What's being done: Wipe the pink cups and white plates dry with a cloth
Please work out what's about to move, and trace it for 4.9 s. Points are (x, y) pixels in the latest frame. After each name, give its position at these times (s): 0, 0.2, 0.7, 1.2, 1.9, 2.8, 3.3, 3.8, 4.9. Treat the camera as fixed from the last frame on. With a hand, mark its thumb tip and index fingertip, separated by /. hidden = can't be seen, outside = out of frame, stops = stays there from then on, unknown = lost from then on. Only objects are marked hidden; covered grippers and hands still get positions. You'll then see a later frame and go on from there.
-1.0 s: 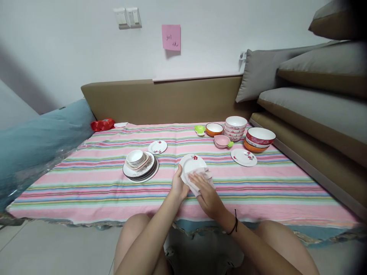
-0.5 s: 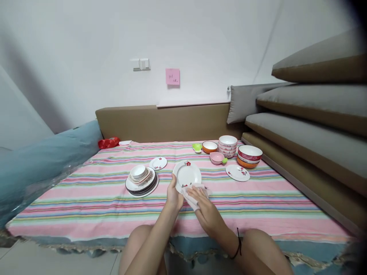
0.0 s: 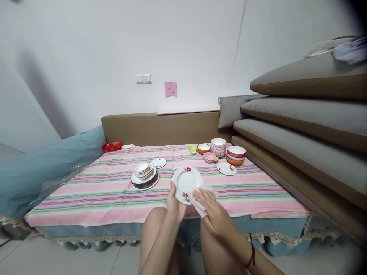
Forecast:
small white plate with red flowers: (188, 185) (196, 201) (197, 220) (198, 228) (199, 217) (197, 220) (198, 222) (199, 224) (200, 226)
pale pink wiping cloth: (203, 200) (211, 200) (208, 236) (219, 241) (206, 227) (205, 214) (194, 233) (205, 240) (206, 230)
left hand: (175, 181)/(186, 174) (180, 191)/(193, 183) (179, 214)/(193, 206) (183, 218)/(196, 212) (184, 210)/(195, 205) (178, 212)/(195, 203) unknown
right hand: (205, 209)/(194, 192) (209, 216)/(200, 195) (210, 254)/(195, 230) (217, 257)/(204, 234) (204, 239)/(194, 217) (202, 226)/(193, 204) (196, 255)/(181, 228) (203, 260)/(191, 232) (206, 256)/(194, 225)

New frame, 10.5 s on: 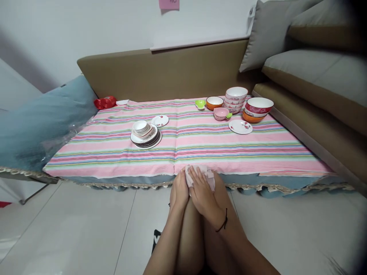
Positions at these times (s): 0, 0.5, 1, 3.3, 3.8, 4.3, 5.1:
pale pink wiping cloth: (200, 176) (200, 177) (203, 176) (213, 182) (204, 195) (201, 180) (210, 194)
left hand: (182, 170)/(189, 166) (180, 170)/(189, 168) (183, 170)/(189, 169) (179, 168)/(190, 165) (185, 169)/(192, 167) (186, 170)/(191, 169) (190, 172)/(193, 168)
right hand: (197, 187)/(190, 170) (197, 188)/(191, 170) (198, 183)/(193, 167) (204, 185)/(201, 169) (204, 206)/(190, 191) (198, 190)/(189, 174) (204, 205)/(195, 188)

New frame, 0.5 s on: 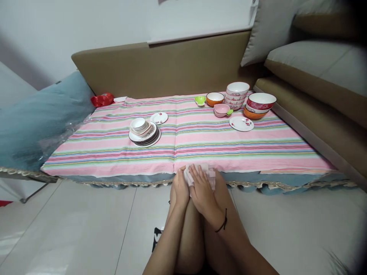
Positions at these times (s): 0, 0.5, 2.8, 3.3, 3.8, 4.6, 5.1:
pale pink wiping cloth: (200, 176) (204, 174) (213, 180) (205, 194) (202, 178) (210, 193) (205, 178)
left hand: (180, 169)/(189, 167) (182, 169)/(189, 168) (179, 167)/(190, 164) (185, 168)/(191, 165) (186, 168)/(191, 167) (189, 170)/(193, 166) (188, 171)/(192, 166)
right hand: (198, 186)/(191, 168) (198, 182)/(192, 165) (204, 183)/(201, 168) (204, 205)/(190, 190) (198, 189)/(189, 173) (205, 204)/(195, 186) (199, 187)/(192, 171)

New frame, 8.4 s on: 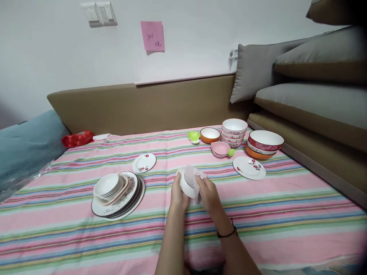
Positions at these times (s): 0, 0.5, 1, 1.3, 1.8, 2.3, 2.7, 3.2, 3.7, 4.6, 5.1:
small white plate with red flowers: (190, 181) (193, 178) (190, 178) (189, 178) (189, 178) (191, 179) (194, 180) (195, 176) (190, 176) (194, 179) (194, 176)
pale pink wiping cloth: (194, 182) (217, 167) (193, 169) (200, 168) (197, 169) (200, 168) (205, 170) (201, 171) (199, 188) (201, 172) (202, 173)
left hand: (179, 172)/(187, 169) (185, 168)/(187, 174) (182, 168)/(185, 169) (181, 168)/(184, 169) (178, 168)/(185, 172) (177, 168)/(187, 173) (183, 170)/(184, 186) (183, 172)/(185, 186) (168, 172)/(177, 182) (175, 170)/(182, 185) (177, 169)/(186, 178)
right hand: (199, 174)/(195, 181) (219, 162)/(219, 159) (192, 176)/(189, 161) (197, 170)/(198, 160) (194, 175)/(192, 160) (198, 171)/(196, 161) (201, 168)/(197, 167) (200, 169)/(196, 170) (209, 170)/(201, 170) (198, 170)/(196, 170) (198, 172)/(196, 171)

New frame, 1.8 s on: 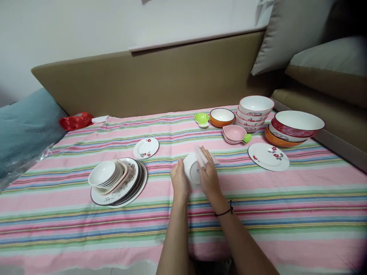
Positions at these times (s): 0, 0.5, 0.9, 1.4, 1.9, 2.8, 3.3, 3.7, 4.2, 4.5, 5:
small white plate with red flowers: (195, 168) (197, 169) (201, 170) (203, 167) (197, 166) (201, 170) (201, 167) (197, 168) (200, 165) (192, 167) (199, 165)
pale pink wiping cloth: (204, 157) (208, 157) (214, 159) (211, 161) (206, 179) (210, 162) (212, 164) (213, 170) (210, 163) (210, 170) (210, 161)
left hand: (182, 157)/(190, 161) (181, 156)/(192, 162) (188, 160)/(189, 178) (188, 162)/(190, 178) (170, 161)/(181, 173) (178, 160)/(187, 176) (181, 158)/(192, 168) (175, 162)/(180, 172) (186, 158)/(191, 174) (169, 162)/(179, 168) (181, 156)/(184, 171)
right hand: (200, 164)/(199, 147) (206, 160)/(203, 148) (210, 157)/(204, 155) (209, 159)/(203, 159) (219, 160)/(209, 159) (206, 160)/(203, 159) (207, 163)/(203, 160) (220, 156)/(212, 157) (204, 162)/(201, 161) (213, 156)/(206, 157) (208, 157)/(204, 157)

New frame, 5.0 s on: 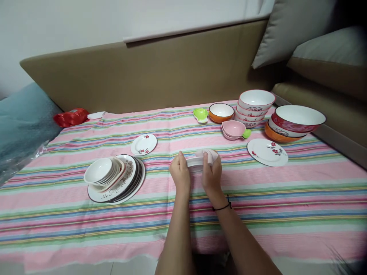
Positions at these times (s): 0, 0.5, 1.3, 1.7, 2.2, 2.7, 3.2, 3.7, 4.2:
small white plate with red flowers: (197, 161) (195, 160) (194, 162) (194, 162) (195, 160) (195, 162) (204, 161) (196, 161) (180, 155)
pale pink wiping cloth: (208, 157) (214, 159) (201, 153) (195, 155) (209, 152) (202, 153) (219, 152) (195, 157) (190, 162)
left hand: (179, 152)/(182, 168) (180, 151)/(184, 161) (186, 152)/(188, 151) (185, 152)/(187, 150) (184, 152)/(189, 149) (180, 150)/(192, 147) (193, 151)/(203, 156) (176, 153)/(193, 150) (167, 157)/(175, 150)
right hand: (206, 153)/(202, 153) (211, 149)/(206, 152) (197, 159)/(192, 145) (196, 162)/(188, 147) (207, 157)/(205, 142) (201, 158)/(199, 144) (216, 149)/(210, 145) (190, 167)/(180, 154) (191, 178)/(176, 172)

